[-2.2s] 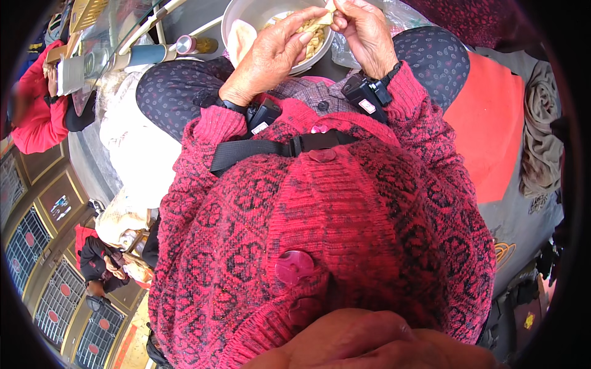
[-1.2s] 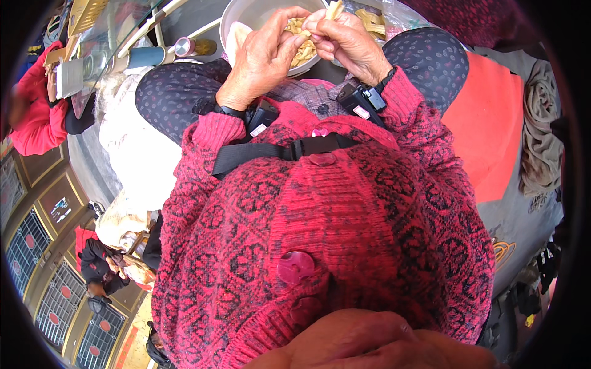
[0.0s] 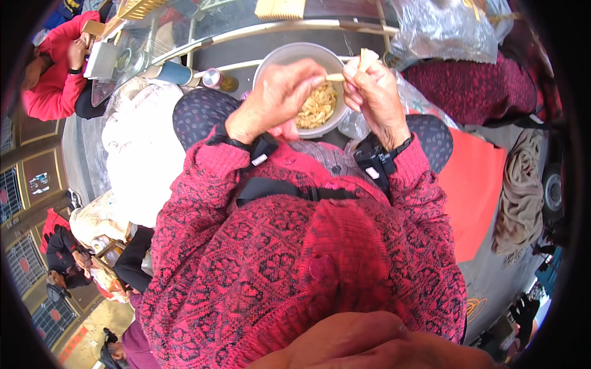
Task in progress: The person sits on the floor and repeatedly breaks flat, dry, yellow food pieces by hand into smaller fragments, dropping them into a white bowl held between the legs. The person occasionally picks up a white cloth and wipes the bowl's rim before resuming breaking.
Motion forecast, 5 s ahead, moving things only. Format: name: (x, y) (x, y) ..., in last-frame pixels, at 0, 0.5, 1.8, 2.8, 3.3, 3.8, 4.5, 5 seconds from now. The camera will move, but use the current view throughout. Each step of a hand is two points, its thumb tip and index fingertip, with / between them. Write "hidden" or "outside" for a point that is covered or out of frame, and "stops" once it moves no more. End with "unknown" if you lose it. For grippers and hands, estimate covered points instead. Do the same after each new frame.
short yellow tofu skin strip: (340, 77) outside outside outside hidden hidden hidden hidden
left hand: (317, 81)/(319, 76) outside outside outside outside (254, 12)/(252, 11) (301, 105)/(313, 86) (305, 114)/(320, 92)
right hand: (345, 62)/(351, 74) outside outside outside unknown

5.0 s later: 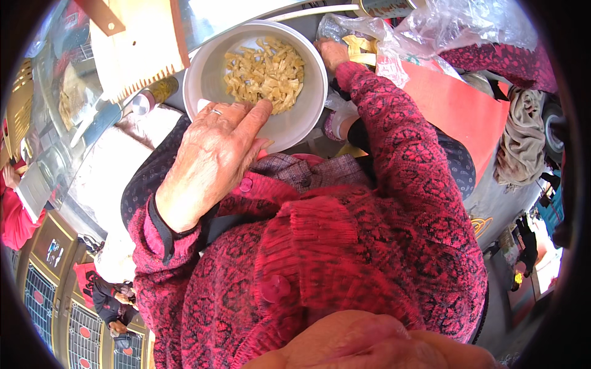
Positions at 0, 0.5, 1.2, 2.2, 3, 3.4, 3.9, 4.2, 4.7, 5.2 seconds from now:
long yellow tofu skin strip: (356, 55) (334, 67) (231, 169) (228, 143) (207, 169) (177, 213) (185, 260) (136, 279) (36, 87) (252, 229)
left hand: (258, 144)/(269, 105) (271, 145)/(282, 118) (239, 82)/(295, 105) (250, 153)/(246, 69) (155, 86)/(262, 77) (165, 85)/(239, 80) (230, 91)/(235, 95) (128, 116)/(132, 92) (83, 7)/(79, 31) (259, 90)/(273, 130)
right hand: (316, 52)/(313, 48) (323, 32)/(335, 34) (227, 277)/(226, 250) (249, 89)/(239, 81) (379, 26)/(341, 27) (263, 114)/(249, 112) (250, 115)/(253, 105) (258, 109)/(275, 112) outside (218, 241)/(215, 229)

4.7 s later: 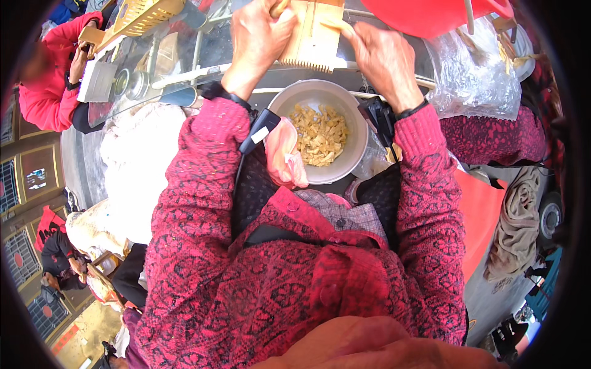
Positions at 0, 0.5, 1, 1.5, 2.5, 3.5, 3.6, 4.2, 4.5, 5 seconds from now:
long yellow tofu skin strip: (334, 23) (331, 153) (334, 110) (335, 113) (342, 121) (322, 65) (323, 53) (295, 98) (323, 145) (327, 106)
left hand: (283, 4)/(271, 14) (342, 121)/(337, 154) (328, 100)/(326, 94) (336, 95)/(327, 86) (328, 86)/(359, 99) (275, 43)/(276, 46) (270, 32)/(272, 34) (297, 97)/(288, 111) (342, 121)/(347, 138) (317, 99)/(322, 89)
right hand: (341, 27)/(361, 41) (264, 217)/(271, 202) (354, 87)/(337, 91) (348, 92)/(333, 97) (383, 102)/(356, 103) (345, 82)/(345, 85) (348, 70)/(345, 69) (312, 118)/(310, 106) (263, 217)/(267, 208) (337, 88)/(322, 95)

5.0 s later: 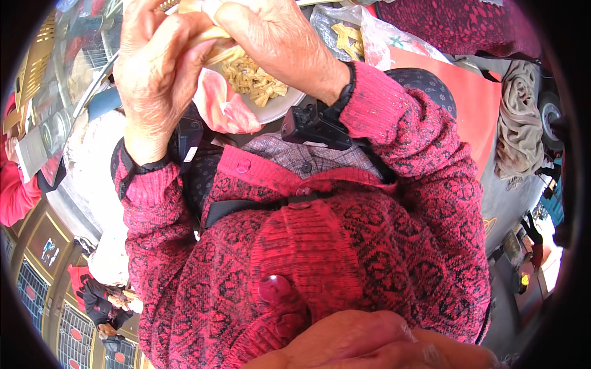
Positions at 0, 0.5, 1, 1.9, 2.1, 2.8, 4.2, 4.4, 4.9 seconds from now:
long yellow tofu skin strip: (214, 37) (245, 40) (236, 60) (194, 32) outside (245, 72) (234, 37) (226, 33) (241, 48)
left hand: (202, 35)/(197, 21) (225, 37)/outside (180, 34)/(244, 25) (141, 33)/(141, 33) (106, 13)/(112, 11) (228, 58)/(242, 72) (197, 31)/(200, 2) (240, 46)/outside (178, 22)/(248, 13)
right hand: (209, 9)/(205, 27) (237, 30)/(219, 27) (238, 15)/(245, 11) (220, 34)/(238, 42) outside (192, 164)/(193, 150) (221, 14)/(225, 13) (233, 18)/(228, 23) outside/(266, 9)

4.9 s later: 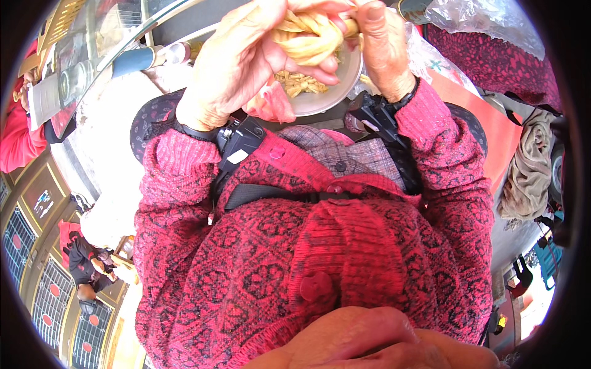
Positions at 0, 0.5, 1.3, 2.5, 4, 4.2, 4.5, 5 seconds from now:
long yellow tofu skin strip: (309, 37) (298, 19) outside (324, 36) (382, 84) (376, 89) (367, 78) (374, 82)
left hand: outside/(325, 5) (275, 5)/(284, 11) outside outside (345, 1)/outside outside (398, 44)/outside outside
right hand: outside/(336, 6) (329, 22)/(330, 20) outside (269, 60)/(287, 56) outside outside (390, 3)/outside (467, 4)/outside

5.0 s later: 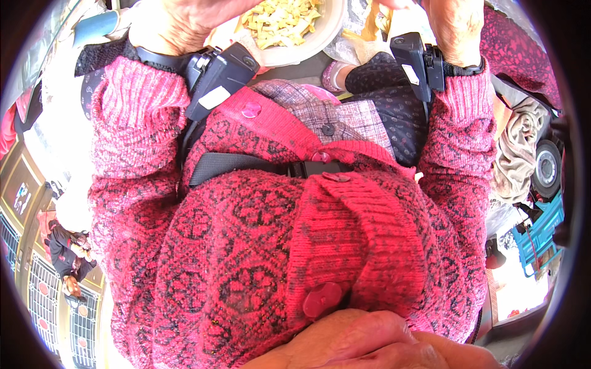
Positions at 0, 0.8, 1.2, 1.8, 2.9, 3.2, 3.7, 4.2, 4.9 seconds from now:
long yellow tofu skin strip: (372, 18) outside hidden hidden outside outside outside outside outside

